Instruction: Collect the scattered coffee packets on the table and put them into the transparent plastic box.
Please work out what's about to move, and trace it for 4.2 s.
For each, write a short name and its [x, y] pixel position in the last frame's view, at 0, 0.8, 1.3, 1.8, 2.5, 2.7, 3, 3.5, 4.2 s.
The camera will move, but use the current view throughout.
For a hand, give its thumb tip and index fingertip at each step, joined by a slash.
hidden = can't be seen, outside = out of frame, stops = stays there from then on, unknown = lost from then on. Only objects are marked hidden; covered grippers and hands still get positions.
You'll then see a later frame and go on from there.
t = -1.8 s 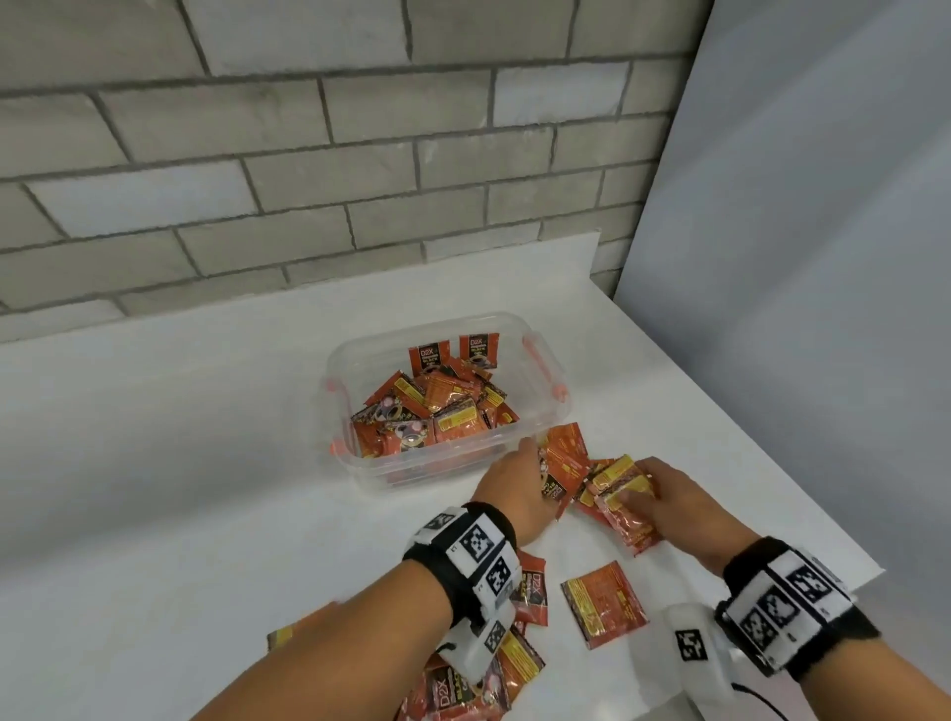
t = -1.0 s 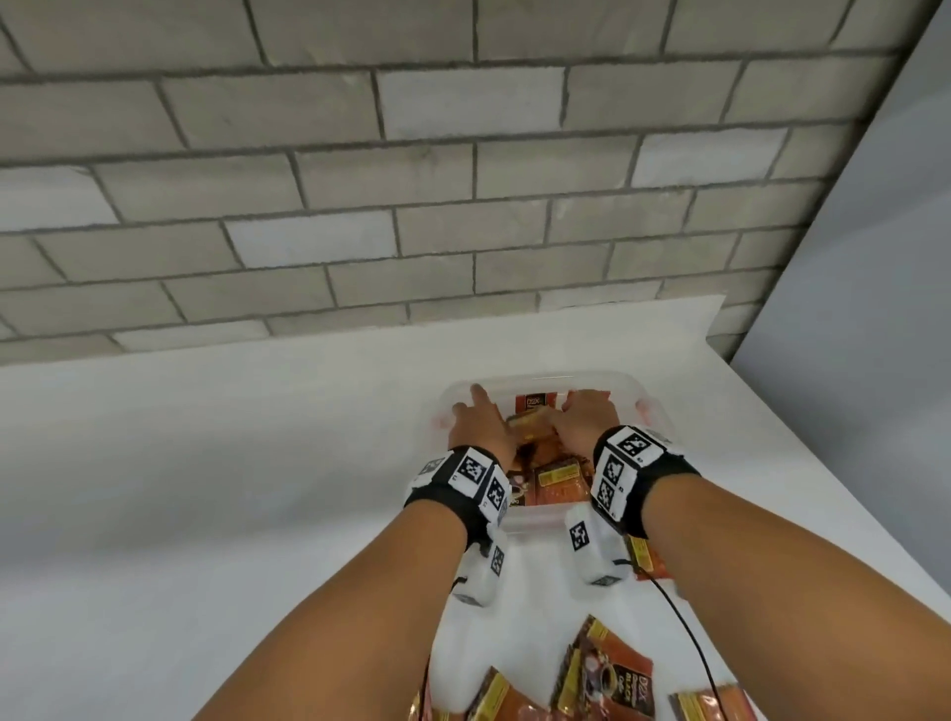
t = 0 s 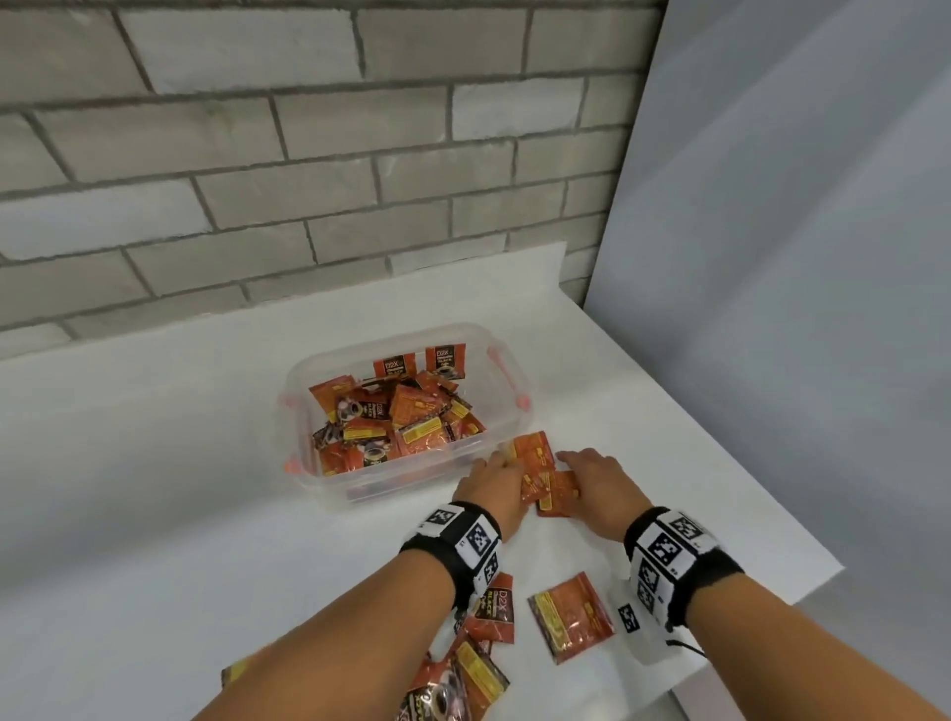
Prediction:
bunch of orange coffee packets: [530, 458] [475, 519] [488, 580] [463, 573] [451, 594] [448, 583] [405, 524] [373, 392] hidden
bunch of orange and yellow coffee packets: [557, 492] [521, 467] [561, 555] [559, 611] [475, 561] [475, 557] [480, 520] [403, 393] hidden
left hand: [527, 501]/[523, 471] [484, 507]/[482, 496] [491, 638]/[490, 563] [480, 571]/[469, 520] [444, 629]/[443, 551] [448, 613]/[439, 550] [414, 541]/[401, 517] [392, 410]/[367, 414] [291, 491]/[290, 487]
right hand: [545, 504]/[550, 463] [523, 486]/[537, 448] [573, 584]/[564, 544] [579, 636]/[569, 591] [474, 585]/[484, 557] [468, 581]/[475, 558] [500, 514]/[489, 516] [423, 399]/[417, 400] [381, 535]/[388, 517]

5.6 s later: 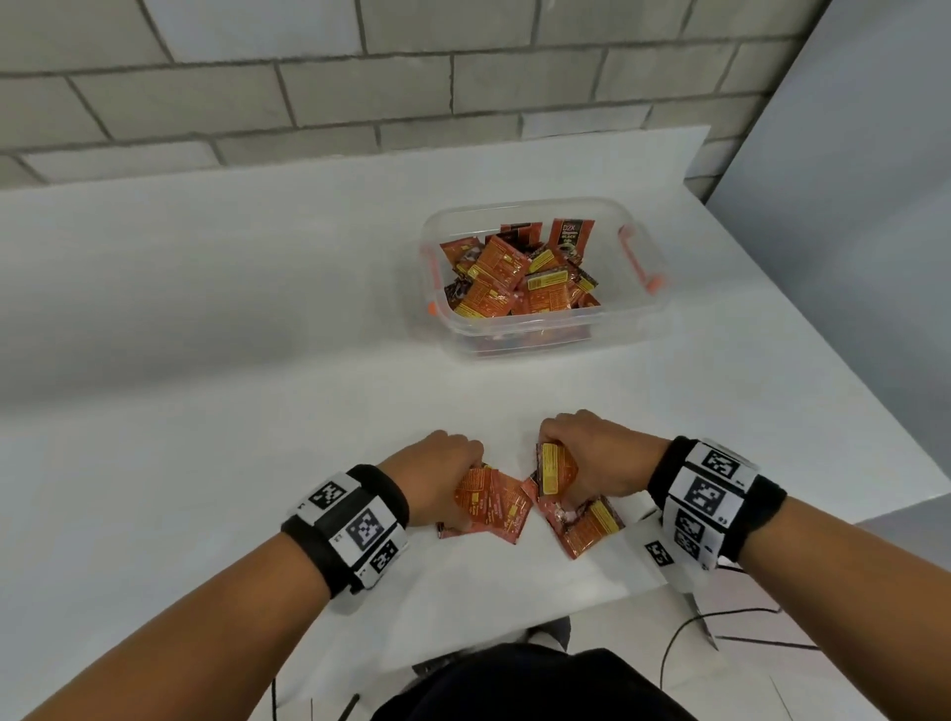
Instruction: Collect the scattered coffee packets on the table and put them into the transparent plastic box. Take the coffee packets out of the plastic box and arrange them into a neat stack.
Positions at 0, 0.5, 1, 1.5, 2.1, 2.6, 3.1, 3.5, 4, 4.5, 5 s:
transparent plastic box: [538, 275] [538, 275] [538, 275] [538, 275] [540, 274] [563, 366] [574, 403] stops
heap of orange coffee packets: [519, 278] [519, 278] [519, 278] [519, 278] [527, 278] [548, 375] [555, 412] [549, 416] [540, 418] stops
bunch of orange coffee packets: [490, 502] [501, 498] [500, 343] [500, 247] hidden hidden hidden hidden hidden hidden hidden
bunch of orange and yellow coffee packets: [572, 501] [574, 515] [579, 370] [539, 280] hidden hidden hidden hidden hidden hidden hidden
orange and black coffee packet: [569, 239] [569, 239] [569, 239] [569, 239] [576, 237] [602, 307] [611, 330] [608, 328] [608, 328] [588, 335] [585, 336]
left hand: [478, 524]/[476, 477] [490, 530]/[490, 474] [475, 349]/[484, 332] [485, 276]/[456, 247] [445, 273]/[430, 240] [446, 344]/[421, 321] [458, 395]/[444, 358] [459, 404]/[439, 348] stops
right hand: [558, 514]/[545, 459] [592, 546]/[565, 487] [587, 364]/[578, 346] [546, 275]/[555, 250] [604, 218]/[608, 233] [645, 310]/[627, 325] [642, 335]/[633, 349] [577, 333]/[584, 373] [578, 308]/[585, 343] [606, 329]/[606, 337] [581, 329]/[600, 345]

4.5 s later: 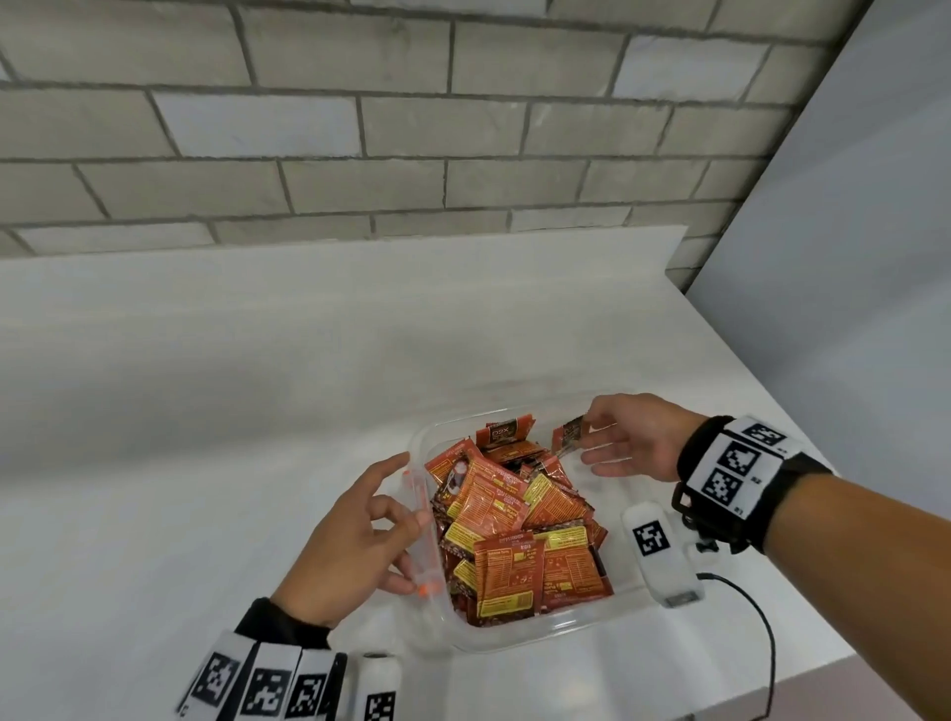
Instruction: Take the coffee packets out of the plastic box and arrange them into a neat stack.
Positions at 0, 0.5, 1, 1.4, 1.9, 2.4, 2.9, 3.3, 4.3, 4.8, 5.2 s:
right hand: [587, 429]/[588, 438] [562, 427]/[583, 442] [524, 418]/[545, 453] [536, 399]/[555, 429] [510, 431]/[523, 481] [503, 424]/[524, 469] [550, 379]/[562, 427] [528, 381]/[541, 434] [538, 435]/[554, 480] [521, 421]/[537, 472] [520, 441]/[532, 492]

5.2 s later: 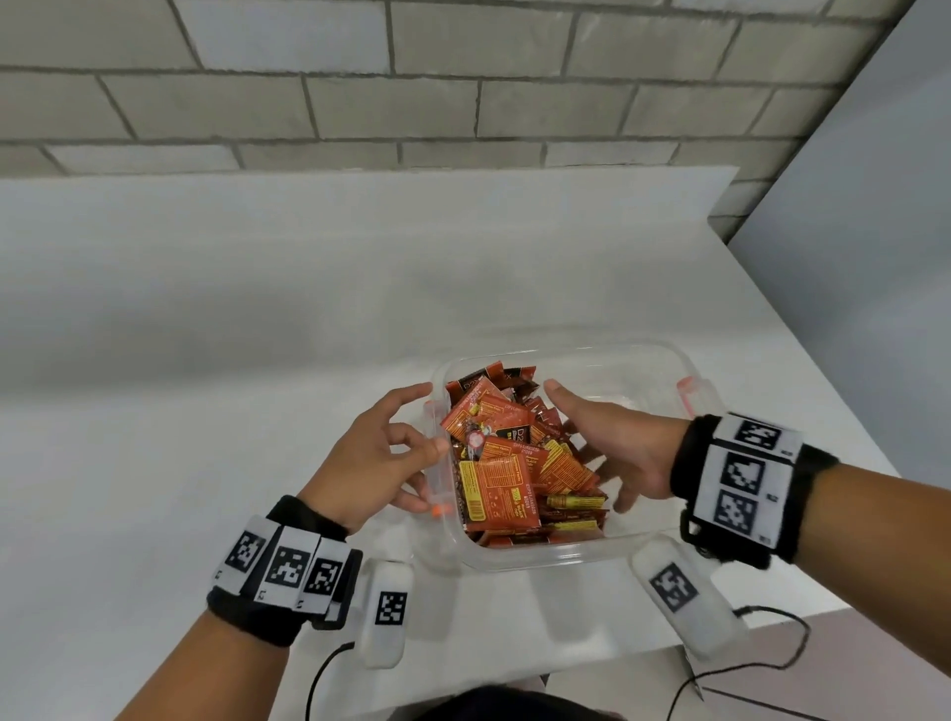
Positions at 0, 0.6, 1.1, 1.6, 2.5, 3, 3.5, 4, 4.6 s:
heap of orange coffee packets: [520, 461] [536, 478] stops
stack of orange coffee packets: [499, 488] [497, 489] [501, 444] [566, 418] [555, 377] [557, 335] [581, 296] [565, 346] [542, 323]
left hand: [449, 442]/[435, 385] [448, 440]/[433, 384] [449, 441]/[434, 384] [444, 433]/[432, 392] [414, 327]/[420, 303] [566, 333]/[571, 318] [556, 391]/[562, 364] [572, 301]/[592, 309] [575, 338]/[595, 332]
right hand: [542, 379]/[550, 432] [501, 467]/[510, 428] [510, 436]/[513, 430] [568, 399]/[549, 381] [559, 371]/[553, 359] [577, 323]/[562, 294] [608, 287]/[600, 256] [580, 326]/[562, 303] [576, 347]/[586, 257]

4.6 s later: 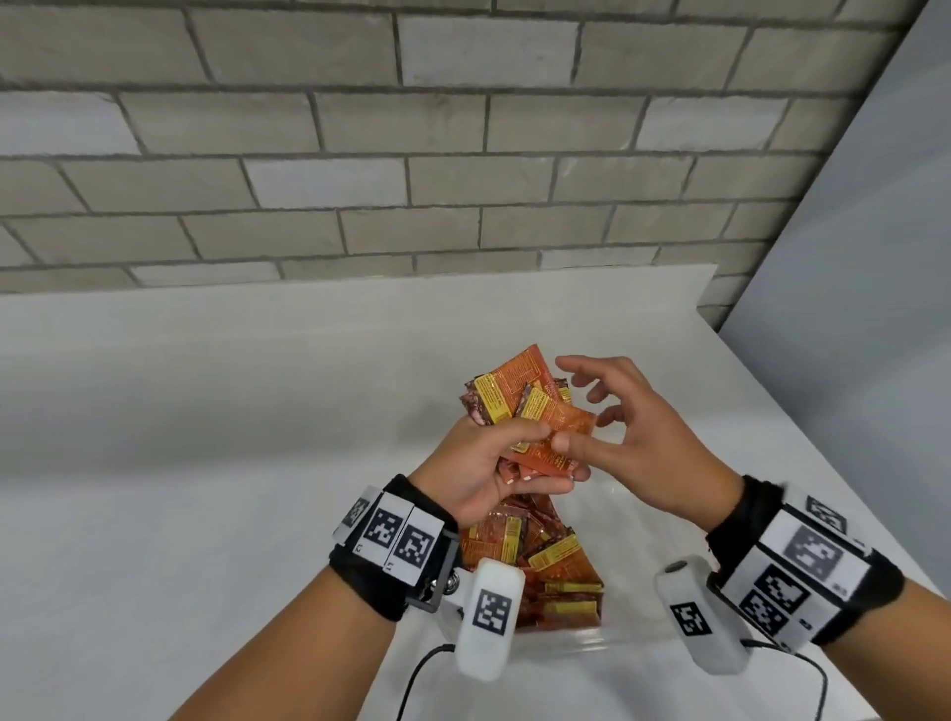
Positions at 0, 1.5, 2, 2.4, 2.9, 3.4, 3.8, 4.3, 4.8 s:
stack of orange coffee packets: [526, 413] [555, 415] [562, 423] [564, 421] [570, 425] [568, 425] [555, 439] [579, 452] [569, 451]
left hand: [553, 427]/[573, 422] [541, 419]/[552, 403] [543, 422]/[553, 416] [559, 422]/[570, 410] [555, 399]/[573, 403] [546, 371]/[563, 389] [564, 419]/[592, 415] [600, 431]/[616, 433] [596, 436]/[606, 431]
right hand: [550, 436]/[555, 360] [605, 405]/[589, 394] [615, 416]/[594, 398] [602, 415]/[586, 400] [599, 418]/[581, 392] [566, 420]/[555, 385] [552, 432]/[555, 378] [556, 506]/[549, 366] [540, 504]/[540, 394]

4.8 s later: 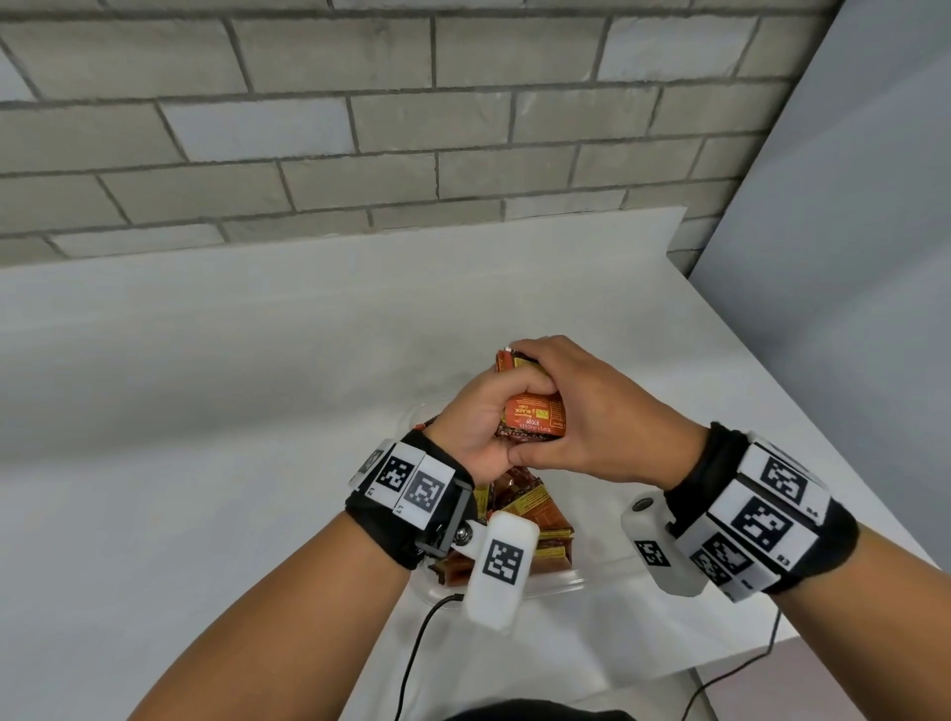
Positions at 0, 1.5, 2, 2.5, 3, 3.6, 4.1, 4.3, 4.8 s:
stack of orange coffee packets: [530, 401] [473, 375] [492, 379] [453, 380] [453, 385] [458, 384] [469, 390] [487, 394] [477, 403]
orange and black coffee packet: hidden [523, 363] [547, 392] [571, 420] [561, 427] stops
left hand: [557, 383]/[567, 378] [508, 368]/[505, 320] [537, 394]/[536, 330] [473, 347]/[481, 326] [472, 349]/[482, 332] [477, 352]/[485, 334] [479, 368]/[487, 350] [502, 380]/[510, 350] [484, 356]/[508, 355]
right hand: [503, 457]/[500, 345] [549, 415]/[532, 366] [546, 372]/[527, 324] [599, 399]/[588, 411] [596, 399]/[590, 407] [592, 391]/[598, 404] [576, 377]/[597, 383] [520, 354]/[515, 329] [535, 399]/[538, 392]

